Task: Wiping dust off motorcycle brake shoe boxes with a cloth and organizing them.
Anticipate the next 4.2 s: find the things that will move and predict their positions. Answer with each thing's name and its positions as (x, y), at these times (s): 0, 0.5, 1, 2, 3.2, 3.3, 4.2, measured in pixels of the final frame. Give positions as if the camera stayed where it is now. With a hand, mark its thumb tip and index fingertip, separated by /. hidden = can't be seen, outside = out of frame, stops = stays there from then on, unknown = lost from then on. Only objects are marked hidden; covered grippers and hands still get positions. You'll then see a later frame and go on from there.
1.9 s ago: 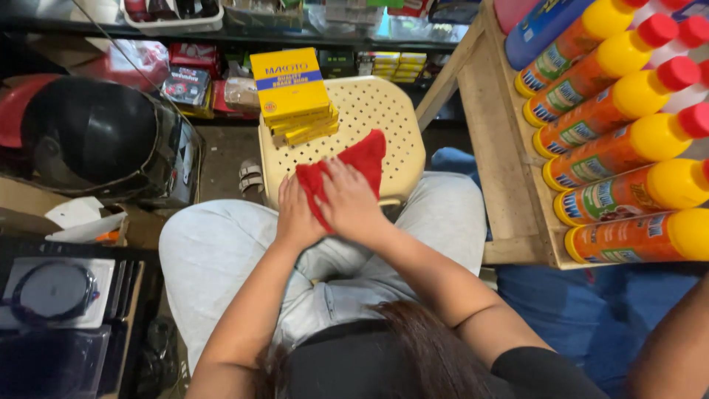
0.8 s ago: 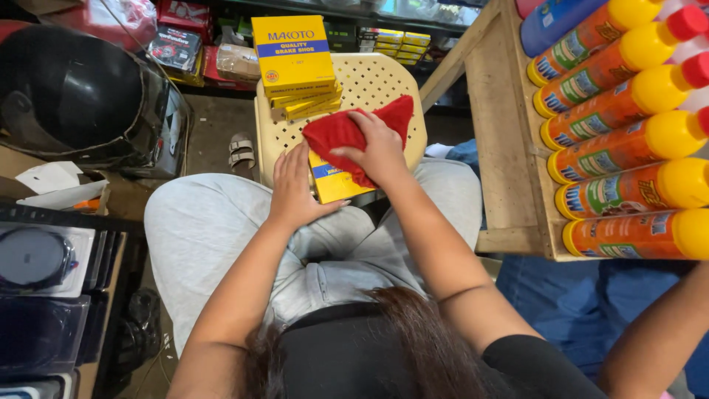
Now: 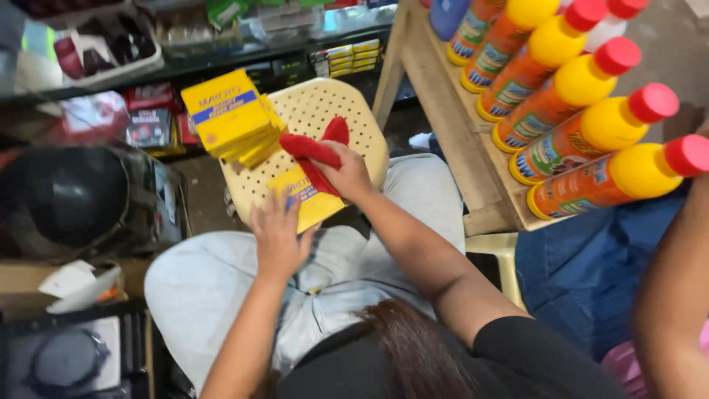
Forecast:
red cloth: (319, 155) (350, 138) (364, 139) (320, 165) (312, 180) (305, 174) (310, 177)
left hand: (317, 226)/(301, 197) (321, 220)/(322, 195) (312, 222)/(279, 190) (319, 216)/(340, 222) (322, 229)/(270, 173) stops
right hand: (314, 166)/(318, 143) (353, 129)/(362, 120) (379, 107)/(363, 119) (311, 203)/(318, 146) (313, 227)/(305, 163) (291, 218)/(295, 158) (316, 223)/(300, 172)

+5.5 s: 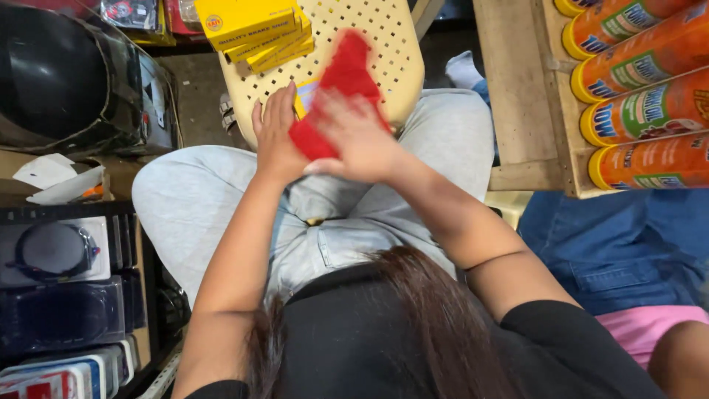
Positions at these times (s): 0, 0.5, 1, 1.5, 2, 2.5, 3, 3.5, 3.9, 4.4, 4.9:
red cloth: (341, 94) (332, 90) (333, 101) (335, 110) (311, 114) (339, 107) (322, 97) (356, 107) (329, 99) (366, 69) (399, 46)
yellow Makoto brake shoe box: (319, 111) (316, 108) (312, 106) (316, 115) (336, 102) (318, 108) (322, 107) (327, 107) (332, 116) (339, 126) (331, 114)
left hand: (332, 145)/(290, 85) (330, 136)/(289, 83) (322, 126)/(292, 82) (300, 121)/(294, 83) (302, 112)/(275, 83) (311, 124)/(284, 80) (313, 120)/(283, 79) (323, 141)/(286, 82) (320, 130)/(290, 83) (315, 147)/(313, 111) (322, 120)/(303, 76)
right hand: (311, 175)/(315, 122) (303, 123)/(300, 87) (312, 95)/(318, 61) (314, 164)/(303, 132) (285, 109)/(273, 83) (321, 151)/(317, 113) (307, 67)/(309, 32) (342, 144)/(344, 112) (306, 84)/(303, 57) (398, 33)/(395, 30) (375, 77)/(366, 58)

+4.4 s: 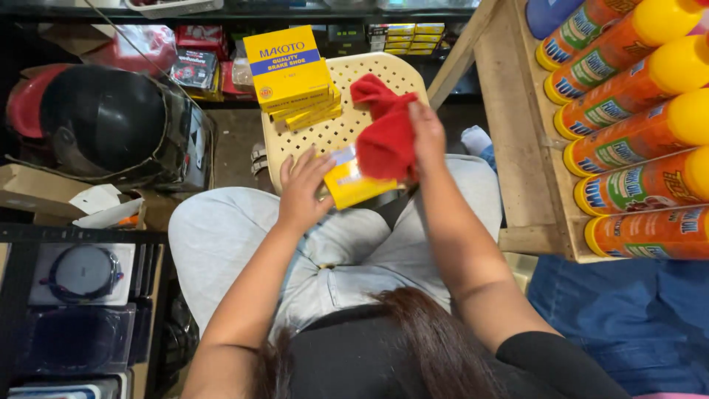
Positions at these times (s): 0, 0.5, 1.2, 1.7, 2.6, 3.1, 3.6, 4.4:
red cloth: (384, 131) (413, 115) (354, 142) (370, 126) (330, 140) (328, 154) (349, 160) (358, 156)
yellow Makoto brake shoe box: (357, 175) (351, 164) (349, 167) (348, 169) (348, 146) (335, 175) (344, 168) (332, 172)
left hand: (334, 192)/(336, 161) (343, 169)/(330, 132) (343, 206)/(327, 136) (353, 206)/(324, 135) (336, 187)/(312, 133) (346, 199)/(306, 136) (342, 191)/(313, 137) (362, 193)/(307, 153)
right hand: (413, 105)/(411, 102) (391, 137)/(385, 122) (332, 187)/(327, 158) (351, 165)/(354, 137) (312, 177)/(311, 163) (320, 167)/(313, 159) (336, 191)/(330, 180) (381, 157)/(377, 155)

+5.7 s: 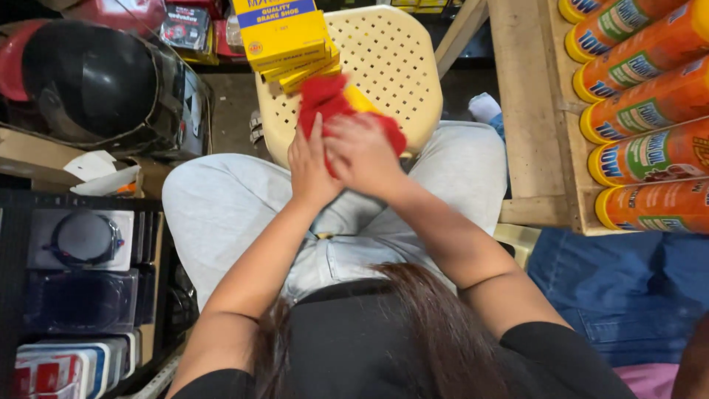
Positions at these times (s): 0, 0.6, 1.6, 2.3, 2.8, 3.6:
red cloth: (338, 120) (373, 92) (395, 78) (388, 82) (375, 87) (375, 86)
yellow Makoto brake shoe box: (352, 116) (343, 128) (350, 109) (258, 2) (267, 6) (268, 3)
left hand: (343, 164)/(317, 116) (360, 177)/(323, 128) (328, 118)/(322, 99) (256, 34)/(192, 10) (264, 28)/(247, 14) (296, 89)/(262, 44)
right hand: (327, 154)/(321, 143) (382, 98)/(377, 89) (418, 80)/(415, 71) (409, 88)/(406, 78) (373, 100)/(371, 92) (373, 104)/(371, 93)

